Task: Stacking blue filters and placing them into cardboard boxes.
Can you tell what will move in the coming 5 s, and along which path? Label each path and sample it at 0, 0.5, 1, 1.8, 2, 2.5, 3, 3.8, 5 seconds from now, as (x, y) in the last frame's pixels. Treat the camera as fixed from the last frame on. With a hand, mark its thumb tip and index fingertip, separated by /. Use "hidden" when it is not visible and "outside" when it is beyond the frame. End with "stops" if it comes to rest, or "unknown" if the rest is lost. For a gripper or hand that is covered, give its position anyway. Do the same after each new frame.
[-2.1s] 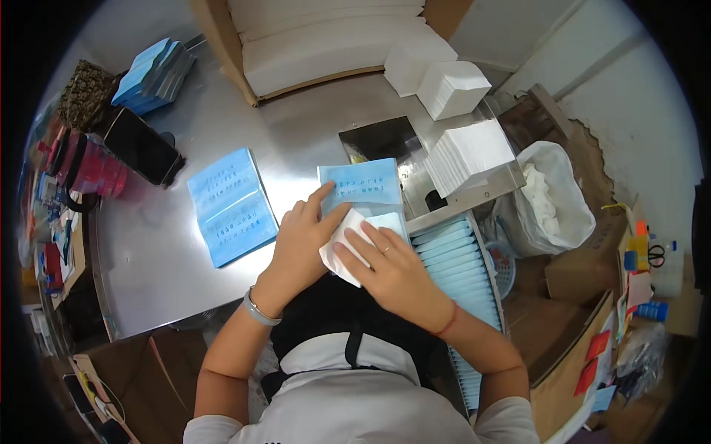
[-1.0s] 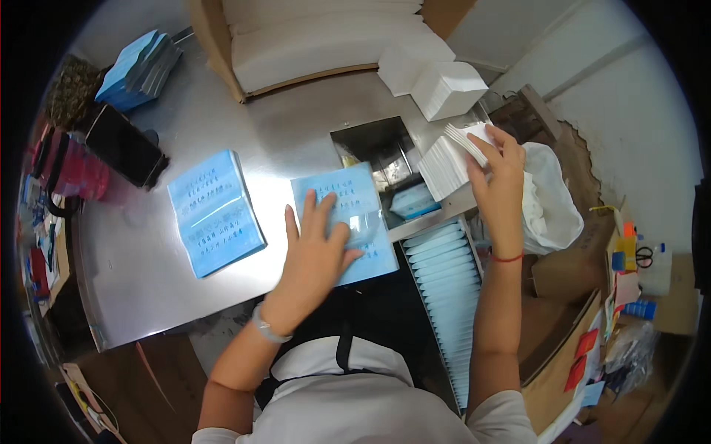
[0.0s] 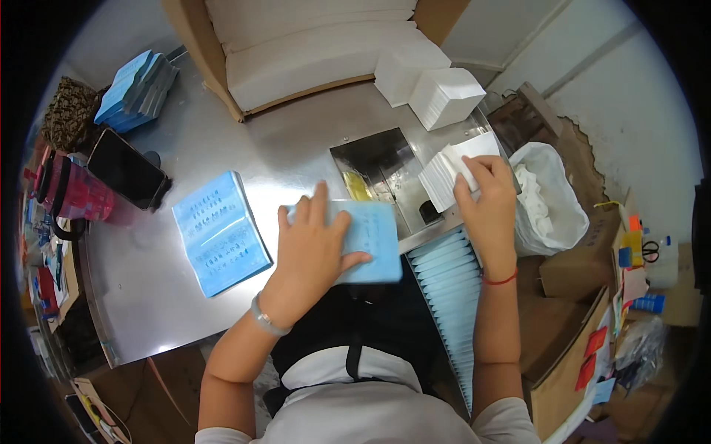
blue printed plastic sleeve: (342, 241) (356, 236) (353, 234) (397, 199) (407, 191) hidden hidden hidden hidden
blue printed plastic sleeve: (221, 233) (221, 233) (221, 233) (223, 229) (220, 232) (333, 242) (336, 230) (372, 194) hidden
blue printed plastic sleeve: hidden hidden hidden hidden hidden (216, 233) (216, 233) (216, 233) (337, 232)
folded white tissue bundle: (347, 251) (359, 259) hidden hidden hidden hidden hidden hidden hidden
folded white tissue bundle: (469, 161) (475, 158) (360, 237) hidden hidden hidden hidden hidden hidden
folded white tissue bundle: hidden hidden hidden (469, 160) (470, 155) (339, 259) (313, 202) hidden hidden
left hand: (362, 257)/(340, 224) (332, 259)/(327, 230) (332, 262)/(351, 225) (229, 245)/(213, 227) (239, 246)/(224, 244) (328, 271)/(319, 239) (347, 256)/(333, 220) (360, 289)/(366, 266) (335, 269)/(338, 250)
right hand: (460, 176)/(464, 158) (462, 174)/(465, 159) (359, 254)/(343, 234) (451, 175)/(454, 160) (459, 171)/(459, 159) (347, 277)/(329, 262) (448, 177)/(452, 165) (390, 184)/(392, 185) (373, 233)/(354, 215)

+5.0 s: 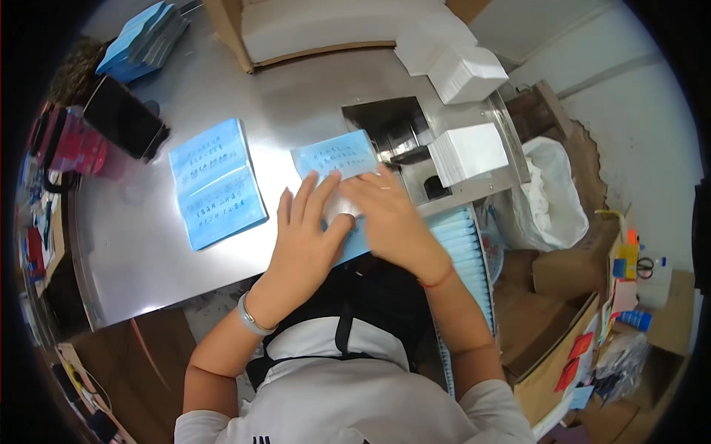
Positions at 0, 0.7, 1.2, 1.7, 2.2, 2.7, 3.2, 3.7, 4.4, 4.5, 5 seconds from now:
blue printed plastic sleeve: (342, 195) (356, 203) (387, 163) (421, 165) hidden hidden hidden hidden hidden hidden hidden
blue printed plastic sleeve: (218, 183) (218, 183) (218, 183) (232, 171) (346, 196) (351, 192) (360, 195) hidden hidden hidden hidden
blue printed plastic sleeve: hidden hidden hidden hidden (223, 181) (223, 181) (223, 181) (223, 174) (339, 193) (346, 193) (355, 187)
folded white tissue bundle: (342, 206) (361, 232) hidden hidden hidden hidden hidden hidden hidden hidden hidden
folded white tissue bundle: (475, 150) (418, 184) hidden hidden hidden hidden hidden hidden hidden hidden hidden
folded white tissue bundle: hidden hidden hidden (477, 148) (355, 195) hidden hidden hidden hidden hidden hidden
folded white tissue bundle: hidden hidden hidden hidden (471, 154) (473, 153) (366, 195) hidden hidden hidden hidden
folded white tissue bundle: hidden hidden hidden hidden hidden hidden (465, 156) (468, 152) (339, 202) (329, 162) hidden
folded white tissue bundle: hidden hidden hidden hidden hidden hidden hidden hidden (465, 157) (465, 157) (356, 213)
left hand: (334, 236)/(341, 215) (333, 234)/(338, 198) (328, 239)/(328, 213) (249, 199)/(235, 191) (325, 227)/(326, 193) (360, 219)/(353, 178) (341, 223)/(365, 183) (233, 202)/(219, 194) (336, 236)/(331, 206) (340, 236)/(327, 206) (331, 218)/(338, 182)
right hand: (380, 201)/(362, 180) (425, 202)/(418, 178) (411, 154)/(413, 145) (461, 164)/(463, 149) (354, 217)/(343, 200) (454, 168)/(456, 149) (364, 210)/(353, 195) (449, 160)/(455, 147) (366, 196)/(355, 180) (423, 177)/(422, 158) (393, 207)/(382, 184)

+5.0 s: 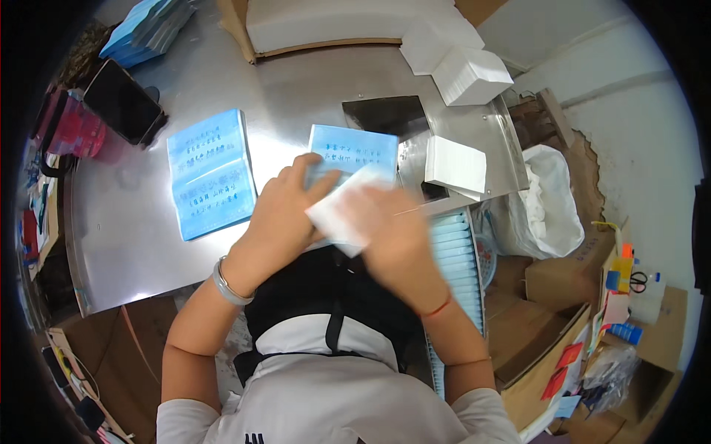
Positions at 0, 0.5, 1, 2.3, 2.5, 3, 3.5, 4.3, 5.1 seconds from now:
blue printed plastic sleeve: (351, 183) (387, 165) (387, 165) hidden hidden hidden hidden hidden hidden
blue printed plastic sleeve: (211, 174) (214, 168) (352, 197) (351, 189) (352, 196) (396, 165) (396, 165) hidden hidden
blue printed plastic sleeve: hidden hidden (208, 175) (208, 175) (208, 175) (208, 175) (208, 175) (211, 166) (339, 190)
folded white tissue bundle: (457, 165) (459, 158) (465, 159) (360, 220) (361, 238) hidden hidden hidden hidden
folded white tissue bundle: hidden hidden hidden (463, 166) (366, 207) hidden hidden hidden hidden
folded white tissue bundle: hidden hidden hidden hidden (480, 168) (480, 168) (352, 206) hidden hidden
stack of white tissues: (472, 75) (472, 75) (472, 75) (472, 75) (472, 75) (472, 75) (472, 75) (475, 88) (475, 145)
left hand: (324, 214)/(334, 177) (227, 178)/(204, 159) (345, 233)/(345, 205) (341, 215)/(336, 188) (327, 223)/(340, 186) (313, 229)/(303, 184) (323, 205)/(295, 142) (242, 202)/(223, 158) (319, 221)/(315, 202)
right hand: (389, 205)/(379, 182) (422, 158)/(432, 154) (456, 178)/(452, 158) (461, 179)/(464, 163) (411, 212)/(405, 190) (434, 151)/(441, 146) (347, 212)/(374, 181) (495, 94)/(482, 66) (351, 197)/(345, 179)

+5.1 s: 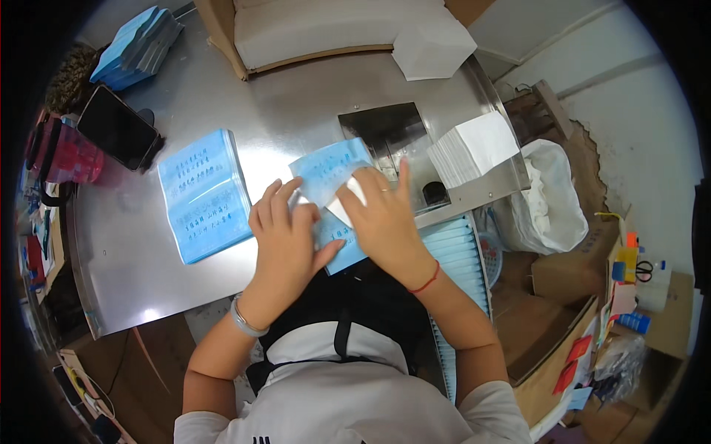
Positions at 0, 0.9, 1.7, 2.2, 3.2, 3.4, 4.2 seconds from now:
blue printed plastic sleeve: (206, 196) (206, 196) (214, 189) (347, 204) (343, 204) (340, 205) (360, 201)
folded white tissue bundle: (487, 141) (339, 244) hidden hidden hidden hidden hidden
folded white tissue bundle: hidden hidden (479, 144) (479, 143) (340, 184) (326, 172) hidden
folded white tissue bundle: hidden hidden hidden hidden (482, 154) (482, 153) (368, 192)
left hand: (322, 235)/(316, 217) (322, 232)/(332, 193) (239, 212)/(217, 194) (353, 235)/(342, 216) (336, 242)/(339, 215) (345, 246)/(343, 208) (349, 243)/(379, 199)
right hand: (351, 211)/(344, 194) (377, 236)/(366, 213) (460, 156)/(465, 142) (473, 166)/(472, 149) (410, 191)/(400, 171) (461, 167)/(467, 148) (365, 206)/(363, 198)

